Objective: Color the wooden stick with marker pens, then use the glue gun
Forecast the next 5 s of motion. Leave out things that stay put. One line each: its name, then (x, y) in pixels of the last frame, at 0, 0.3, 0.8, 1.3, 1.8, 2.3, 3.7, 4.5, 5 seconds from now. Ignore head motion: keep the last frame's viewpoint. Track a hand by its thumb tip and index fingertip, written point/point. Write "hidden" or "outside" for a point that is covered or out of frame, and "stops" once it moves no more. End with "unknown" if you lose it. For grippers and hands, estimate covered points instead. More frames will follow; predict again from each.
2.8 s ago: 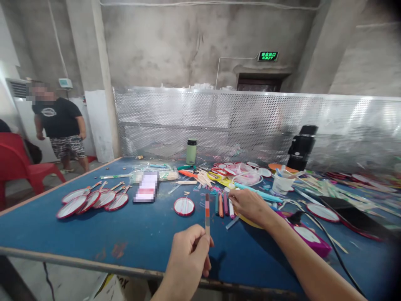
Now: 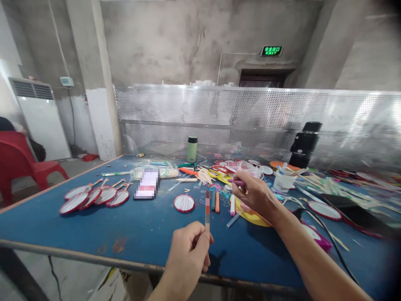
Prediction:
magenta marker pen: (241, 184) (254, 183) (251, 206) (244, 210) stops
right hand: (234, 184)/(232, 185) (249, 181)/(247, 178) (245, 201)/(243, 200) (238, 205)/(236, 203) (238, 205)/(236, 204) (238, 206)/(235, 202) (239, 205)/(238, 206) (236, 206)/(233, 204) (237, 208)/(235, 205)

